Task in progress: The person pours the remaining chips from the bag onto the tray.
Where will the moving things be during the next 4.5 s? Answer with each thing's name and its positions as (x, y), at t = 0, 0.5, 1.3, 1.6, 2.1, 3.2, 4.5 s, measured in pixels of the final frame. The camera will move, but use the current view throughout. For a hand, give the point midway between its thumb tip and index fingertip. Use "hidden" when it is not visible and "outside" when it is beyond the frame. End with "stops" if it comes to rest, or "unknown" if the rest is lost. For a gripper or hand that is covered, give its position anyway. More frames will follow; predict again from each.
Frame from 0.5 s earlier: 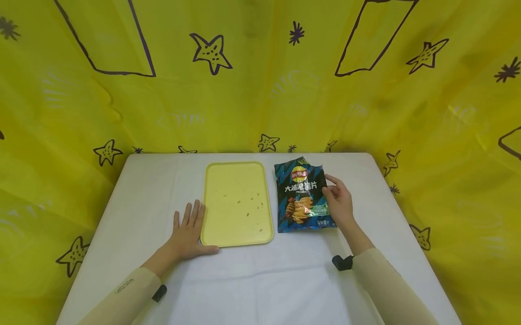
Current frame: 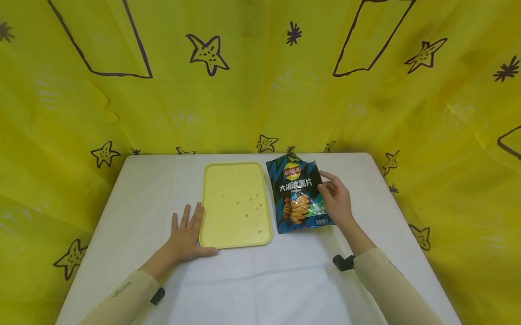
blue Lay's chip bag: (299, 194) (295, 192) (283, 192) (278, 193) (273, 194) (265, 184) (259, 185)
right hand: (324, 179) (320, 176) (297, 175) (284, 177) (271, 179) (252, 171) (246, 173)

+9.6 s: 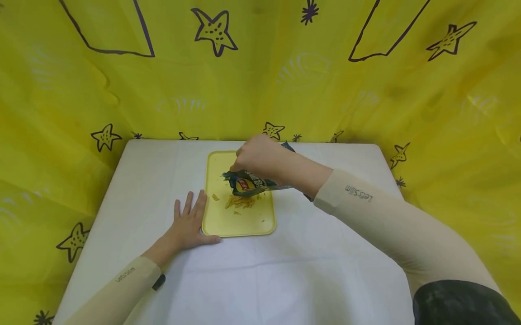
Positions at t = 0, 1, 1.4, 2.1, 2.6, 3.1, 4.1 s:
blue Lay's chip bag: hidden (259, 180) (257, 181) (253, 183) (252, 184) (252, 180) (248, 179)

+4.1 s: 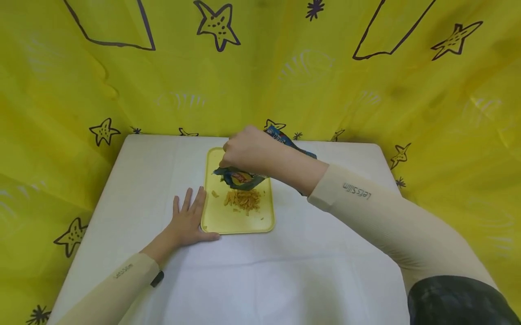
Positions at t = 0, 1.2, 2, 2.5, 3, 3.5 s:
blue Lay's chip bag: (249, 177) (246, 179) (279, 170) (287, 180) (297, 172) (318, 162)
right hand: (237, 170) (233, 173) (279, 147) (309, 154) (331, 154) (351, 160)

